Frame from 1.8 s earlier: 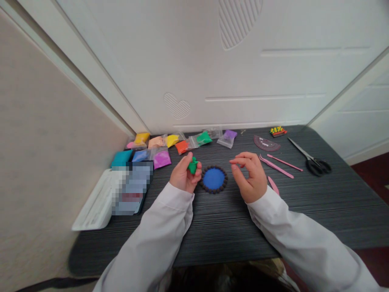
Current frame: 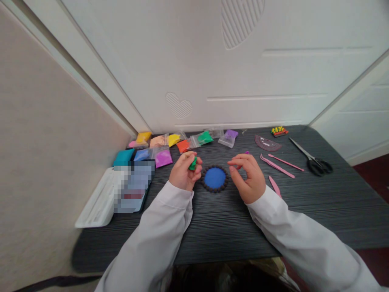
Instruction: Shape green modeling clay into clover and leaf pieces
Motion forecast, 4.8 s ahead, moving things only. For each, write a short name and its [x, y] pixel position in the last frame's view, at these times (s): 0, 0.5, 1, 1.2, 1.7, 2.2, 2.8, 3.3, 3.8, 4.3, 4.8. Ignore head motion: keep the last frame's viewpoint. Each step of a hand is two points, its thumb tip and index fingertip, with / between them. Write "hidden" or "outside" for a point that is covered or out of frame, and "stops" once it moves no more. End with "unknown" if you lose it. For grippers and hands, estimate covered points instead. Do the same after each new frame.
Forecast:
larger green clay lump: [193, 165] [191, 157] [203, 166] [199, 169] [217, 172] [218, 172] [223, 172] [217, 170] [221, 170] [225, 164] [221, 170]
left hand: [195, 156]/[195, 157] [186, 152]/[194, 158] [205, 163]/[207, 151] [203, 158]/[205, 161] [204, 160]/[226, 166] [206, 163]/[224, 162] [220, 174]/[225, 166] [218, 174]/[215, 171] [220, 178]/[224, 168] [213, 167]/[211, 162] [220, 174]/[218, 166]

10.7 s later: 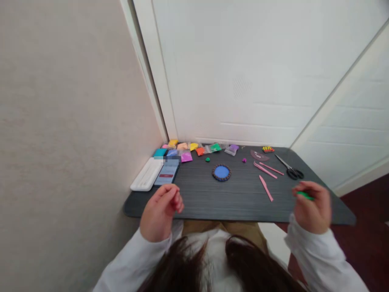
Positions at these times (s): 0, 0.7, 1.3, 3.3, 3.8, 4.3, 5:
larger green clay lump: [305, 195] [236, 153] [229, 160] hidden hidden [224, 159] [229, 156]
left hand: [179, 187]/[180, 190] [227, 150]/[227, 153] [224, 161]/[224, 160] unknown
right hand: [282, 186]/[284, 174] [233, 152]/[232, 150] [226, 160]/[225, 157] unknown

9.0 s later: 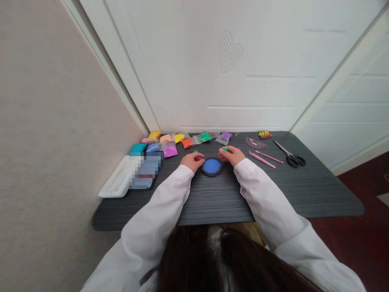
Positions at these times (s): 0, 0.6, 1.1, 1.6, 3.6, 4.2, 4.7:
larger green clay lump: [226, 150] [213, 160] [207, 160] [208, 159] [200, 164] [201, 160] [201, 159]
right hand: [219, 151]/[220, 151] [209, 163]/[214, 162] [207, 167]/[208, 159] [210, 163]/[210, 162] unknown

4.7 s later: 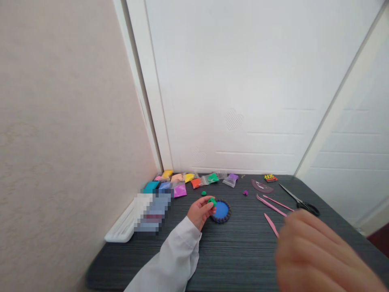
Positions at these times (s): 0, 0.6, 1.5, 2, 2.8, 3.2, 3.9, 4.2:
larger green clay lump: [212, 202] [214, 204] [219, 205] [221, 217] [219, 228] [221, 229] [221, 231] [224, 233]
left hand: [214, 204]/[213, 198] [216, 203]/[214, 202] [217, 207]/[217, 204] [218, 214]/[217, 216] [212, 220]/[205, 221] [219, 228]/[217, 220] [222, 233]/[224, 227] [221, 233]/[225, 226]
right hand: [268, 227]/[249, 234] [219, 210]/[217, 198] [224, 206]/[225, 209] [223, 220]/[222, 218] [227, 234]/[227, 231] [227, 234]/[228, 231] [227, 236]/[225, 230] [227, 232]/[230, 231]

